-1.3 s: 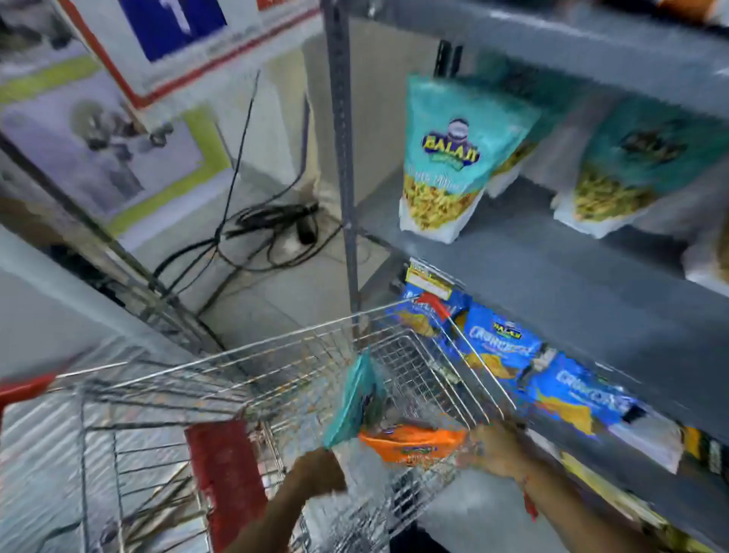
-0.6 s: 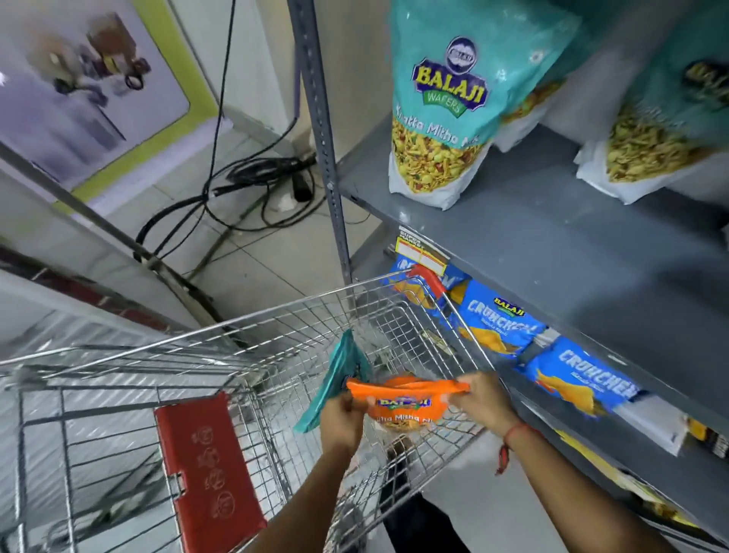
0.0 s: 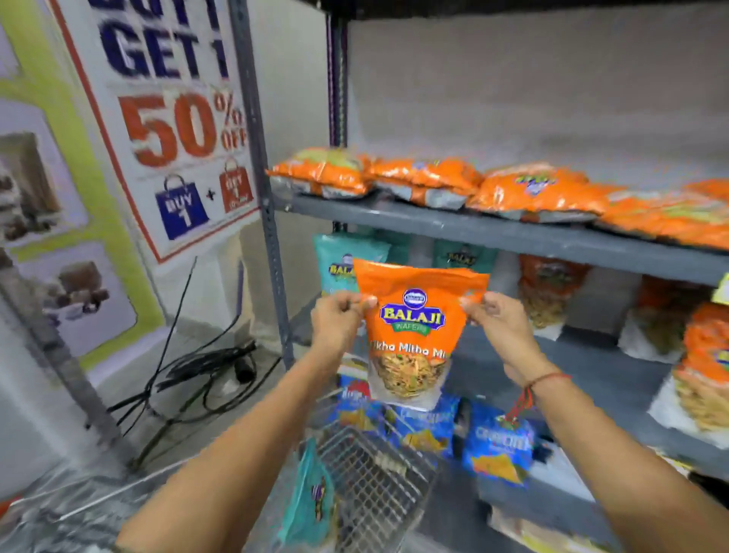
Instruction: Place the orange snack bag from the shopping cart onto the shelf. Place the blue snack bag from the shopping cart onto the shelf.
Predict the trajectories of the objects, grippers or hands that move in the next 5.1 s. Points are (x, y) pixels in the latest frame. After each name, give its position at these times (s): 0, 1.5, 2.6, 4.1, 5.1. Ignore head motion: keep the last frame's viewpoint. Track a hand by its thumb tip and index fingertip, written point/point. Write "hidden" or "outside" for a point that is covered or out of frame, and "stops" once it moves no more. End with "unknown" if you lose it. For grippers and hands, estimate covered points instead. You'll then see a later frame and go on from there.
orange Balaji Tikha Mitha Mix bag: (412, 333) (559, 340) hidden (564, 338) (564, 338)
teal Balaji Khatta Mitha Mix bag: (310, 502) (310, 502) (310, 502) (353, 332) (429, 309)
left hand: (373, 302)/(369, 311) (538, 307)/(535, 314) (257, 462)/(257, 463) (312, 317)/(310, 328) (393, 280)/(386, 285)
right hand: (462, 304)/(461, 307) (608, 312)/(609, 320) (340, 403)/(338, 392) (381, 318)/(401, 339) (462, 297)/(475, 319)

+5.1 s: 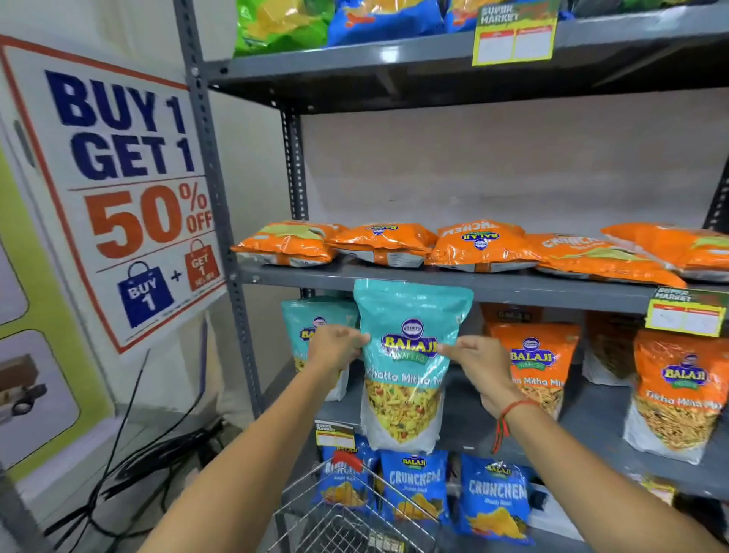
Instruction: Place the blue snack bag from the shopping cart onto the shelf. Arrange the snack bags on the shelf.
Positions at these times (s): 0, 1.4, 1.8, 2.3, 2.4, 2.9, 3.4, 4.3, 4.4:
orange Balaji Tikha Mitha Mix bag: (534, 368) (534, 368) (534, 368) (534, 368) (534, 368) (534, 368) (524, 380) (520, 369) (520, 369)
teal Balaji Khatta Mitha Mix bag: (407, 363) (428, 363) (431, 366) (429, 361) stops
left hand: (368, 337)/(362, 344) (408, 389)/(390, 370) (411, 406)/(402, 385) (410, 393)/(397, 376) (419, 382)/(406, 368) (516, 409)/(497, 390) (517, 421)/(497, 403) (615, 423)/(599, 405) (636, 433)/(618, 414)
right hand: (436, 346)/(452, 366) (436, 393)/(447, 372) (426, 415)/(434, 392) (428, 410)/(446, 378) (439, 411)/(464, 381) (556, 410)/(568, 396) (535, 424)/(538, 399) (669, 437)/(684, 417) (700, 439)/(717, 422)

